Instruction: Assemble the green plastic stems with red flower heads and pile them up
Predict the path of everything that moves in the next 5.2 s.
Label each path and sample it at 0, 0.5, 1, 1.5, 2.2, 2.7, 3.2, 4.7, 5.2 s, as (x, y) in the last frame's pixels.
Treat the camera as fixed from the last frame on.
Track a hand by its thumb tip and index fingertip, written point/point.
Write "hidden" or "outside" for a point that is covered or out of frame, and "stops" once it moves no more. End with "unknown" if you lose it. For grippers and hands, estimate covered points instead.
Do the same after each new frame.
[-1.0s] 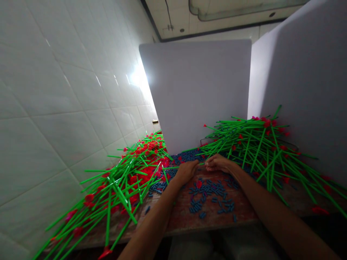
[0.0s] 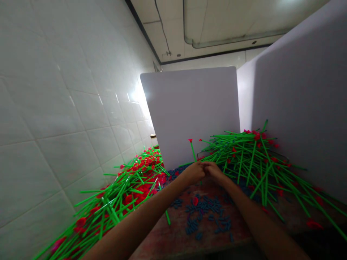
green stem with red flower head: (194, 154) (194, 155) (187, 155) (181, 150) hidden hidden hidden hidden hidden
green stem with red flower head: (165, 205) (165, 205) (165, 205) (165, 205) (165, 205) (160, 208) (174, 165) (177, 172) (172, 175)
left hand: (201, 176)/(201, 178) (201, 176)/(200, 178) (200, 173)/(199, 175) (196, 164)/(197, 164) (145, 200)/(141, 193) (163, 210)/(169, 206) (178, 166)/(180, 164) (192, 169)/(190, 170) (194, 172)/(195, 174)
right hand: (205, 170)/(199, 167) (205, 171)/(200, 170) (201, 172)/(199, 174) (198, 169)/(198, 174) (204, 161)/(200, 162) (204, 167)/(201, 165) (200, 178)/(198, 177) (199, 167)/(200, 168) (202, 165)/(196, 169)

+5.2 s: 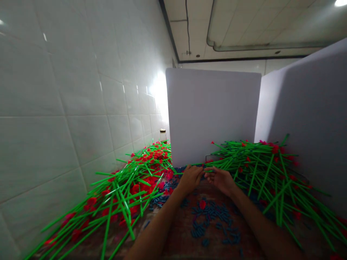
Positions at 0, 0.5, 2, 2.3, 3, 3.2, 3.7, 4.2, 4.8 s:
green stem with red flower head: (189, 173) (191, 157) (201, 160) (208, 150) hidden hidden hidden hidden hidden
left hand: (203, 173)/(203, 176) (197, 163)/(194, 159) (207, 179)/(204, 182) (195, 166)/(196, 170) (184, 178)/(187, 178) (186, 178)/(187, 179) (188, 176)/(182, 178) (188, 172)/(184, 175) (168, 176)/(172, 171)
right hand: (213, 167)/(206, 171) (208, 174)/(204, 172) unknown

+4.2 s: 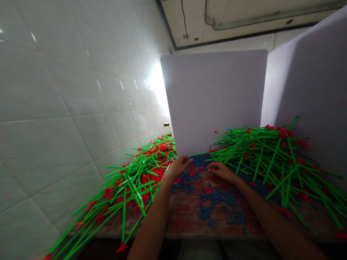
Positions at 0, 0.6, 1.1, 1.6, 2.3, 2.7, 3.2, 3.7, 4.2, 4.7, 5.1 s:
green stem with red flower head: hidden hidden hidden (173, 160) (171, 152) (187, 163) (189, 163) stops
left hand: (192, 161)/(189, 164) (173, 166)/(177, 161) (179, 164)/(183, 163) (179, 163)/(183, 163) (171, 146)/(171, 142) (202, 157)/(205, 154) (206, 161)/(209, 161) (206, 162)/(208, 162) (206, 162)/(208, 162) (207, 163)/(209, 162) (207, 168)/(211, 168)
right hand: (209, 171)/(207, 171) (200, 177)/(195, 174) (201, 177)/(200, 178) (204, 175)/(203, 177) (204, 169)/(203, 170) (212, 155)/(211, 156) (212, 158)/(211, 156) (211, 158)/(210, 159) (212, 159)/(210, 159) (212, 162)/(211, 162) (213, 167)/(214, 168)

